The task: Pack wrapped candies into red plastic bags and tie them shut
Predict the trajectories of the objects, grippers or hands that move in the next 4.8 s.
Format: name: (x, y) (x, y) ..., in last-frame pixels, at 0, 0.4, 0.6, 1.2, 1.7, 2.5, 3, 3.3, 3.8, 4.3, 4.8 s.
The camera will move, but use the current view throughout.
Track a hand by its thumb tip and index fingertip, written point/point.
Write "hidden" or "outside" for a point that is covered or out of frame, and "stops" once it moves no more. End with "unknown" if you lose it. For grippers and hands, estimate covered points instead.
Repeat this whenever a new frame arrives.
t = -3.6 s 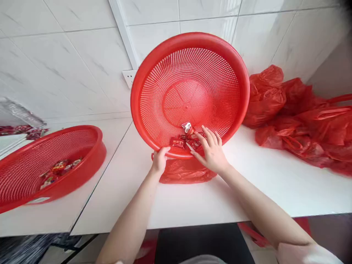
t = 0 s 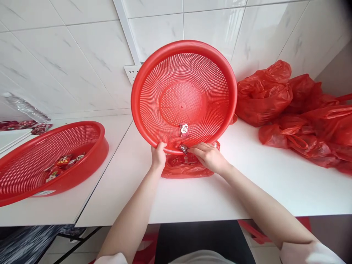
red plastic colander basket: (184, 98) (177, 90) (190, 89) (184, 88) (171, 93) (206, 86) (134, 127) outside (22, 185) (35, 169) (35, 169)
red plastic colander basket: (50, 161) (50, 161) (50, 161) (50, 161) (50, 161) (51, 148) (95, 135) (115, 129) (141, 121) (142, 122) (146, 117)
left hand: (165, 144)/(162, 145) (163, 143)/(161, 143) (167, 144)/(165, 145) (164, 142)/(163, 143) (159, 140)/(160, 138) (120, 147)/(104, 147) unknown
right hand: (196, 153)/(187, 152) (194, 154)/(188, 150) (195, 151)/(191, 144) (196, 155)/(184, 148) (201, 146)/(201, 131) (215, 137)/(223, 131) (191, 157)/(196, 149) (139, 185)/(141, 169) (79, 189)/(84, 169) (96, 194)/(93, 167) (210, 140)/(208, 138)

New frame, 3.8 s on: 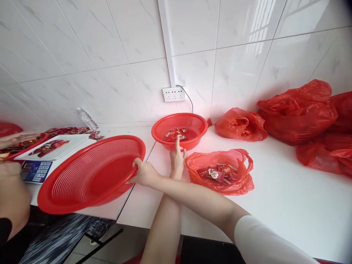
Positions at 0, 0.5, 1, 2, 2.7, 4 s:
red plastic colander basket: (93, 174) (104, 159) stops
red plastic bag: (220, 172) (220, 172) (217, 170) (242, 169) (224, 160) (231, 159)
left hand: (183, 151)/(177, 137) (185, 149)/(184, 140) (197, 158)/(189, 164) (258, 142)/(252, 147) (218, 118)/(230, 121) (215, 131)/(219, 125)
right hand: (127, 184)/(130, 168) (146, 189)/(144, 166) (246, 153)/(241, 150) (266, 141)/(251, 127) (258, 134)/(259, 133) (299, 98)/(271, 111)

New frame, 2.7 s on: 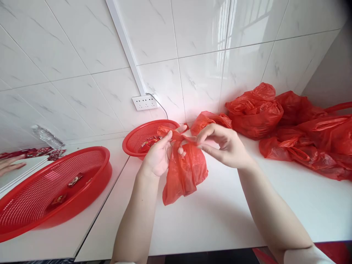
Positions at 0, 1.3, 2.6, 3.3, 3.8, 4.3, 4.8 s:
red plastic bag: (184, 170) (193, 168) (220, 164) (343, 125) hidden hidden hidden
left hand: (173, 130)/(186, 131) (164, 145)/(174, 137) (181, 171)/(182, 166) (180, 171)/(181, 164) (190, 169)/(189, 158) (184, 167)/(187, 167) (182, 165)/(186, 167)
right hand: (200, 145)/(201, 144) (235, 106)/(221, 118) (228, 151)/(230, 157) (325, 109)/(330, 106) (190, 177)/(185, 171) (215, 123)/(212, 125) (205, 129)/(206, 129)

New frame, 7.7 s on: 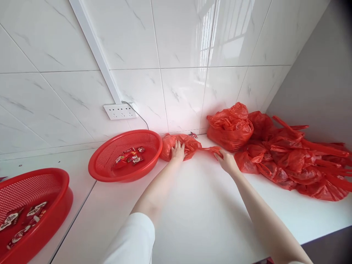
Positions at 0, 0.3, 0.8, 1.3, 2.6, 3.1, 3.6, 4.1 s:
red plastic bag: (212, 151) (203, 164) (170, 205) (167, 226) (171, 209) (167, 207) (167, 202) (165, 211)
left hand: (188, 153)/(186, 144) (202, 167)/(196, 147) (159, 213)/(159, 211) (145, 222)/(141, 227) (155, 218)/(157, 210) (160, 227)/(157, 203) (165, 218)/(158, 199) (158, 211)/(161, 204)
right hand: (216, 155)/(216, 158) (210, 158)/(207, 164) (195, 171)/(205, 174) (193, 190)/(198, 193) (187, 206)/(178, 190) (174, 211)/(167, 203) (170, 213)/(166, 197) (169, 211)/(158, 213)

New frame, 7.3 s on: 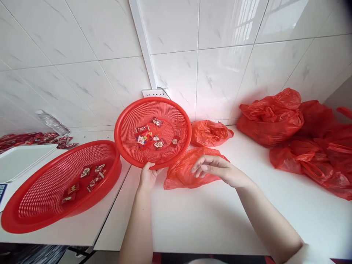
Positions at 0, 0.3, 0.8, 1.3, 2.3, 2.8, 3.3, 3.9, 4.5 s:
red plastic colander basket: (153, 133) (171, 125) (206, 135) (162, 124) (184, 127) (194, 133) (180, 128) (150, 124) (154, 124)
colorful red candy packet: (143, 139) (143, 139) (194, 157) (207, 145) hidden hidden hidden (189, 164) (189, 164)
red rectangular wrapped candy: (142, 129) (142, 129) (142, 129) (142, 129) (142, 129) (186, 168) hidden hidden hidden
red and white wrapped candy: (158, 144) (158, 144) (158, 144) (158, 144) (158, 144) (173, 150) (191, 158) (201, 154) (201, 167)
left hand: (156, 163)/(156, 157) (171, 167)/(173, 157) (189, 177)/(190, 170) (167, 164)/(167, 158) (180, 171)/(180, 162) (182, 172)/(184, 165) (174, 167)/(174, 160) (159, 163)/(158, 157) (161, 163)/(161, 160)
right hand: (201, 167)/(196, 170) (194, 161)/(188, 156) (193, 161)/(194, 145) (211, 145)/(203, 144) (196, 156)/(195, 149) (186, 183)/(178, 164) (197, 163)/(190, 153) (204, 158)/(200, 155) (203, 155)/(202, 151)

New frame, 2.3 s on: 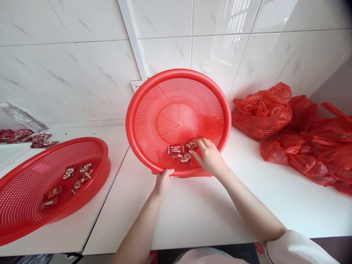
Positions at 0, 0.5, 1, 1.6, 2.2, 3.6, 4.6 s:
red plastic colander basket: (52, 187) (52, 187) (52, 187) (52, 187) (52, 187) (52, 187) (34, 193)
red plastic colander basket: (178, 122) (189, 129) (173, 123) (140, 119) (145, 119) (165, 123) hidden
red rectangular wrapped candy: (175, 150) (180, 165) hidden hidden hidden hidden hidden
red and white wrapped candy: (186, 158) (186, 156) (185, 154) (195, 151) (195, 164) hidden hidden
dark red wrapped candy: (191, 145) (191, 145) (191, 145) (191, 145) (191, 145) (184, 163) hidden
left hand: (174, 168)/(174, 159) (177, 169)/(178, 161) (168, 165)/(167, 157) (152, 161)/(150, 155) (154, 161)/(153, 157) (162, 162)/(164, 156) unknown
right hand: (191, 152)/(190, 145) (181, 180)/(172, 161) (192, 160)/(184, 150) (198, 154)/(195, 151) (198, 151)/(197, 147) (189, 163)/(179, 160) (77, 216)/(84, 207)

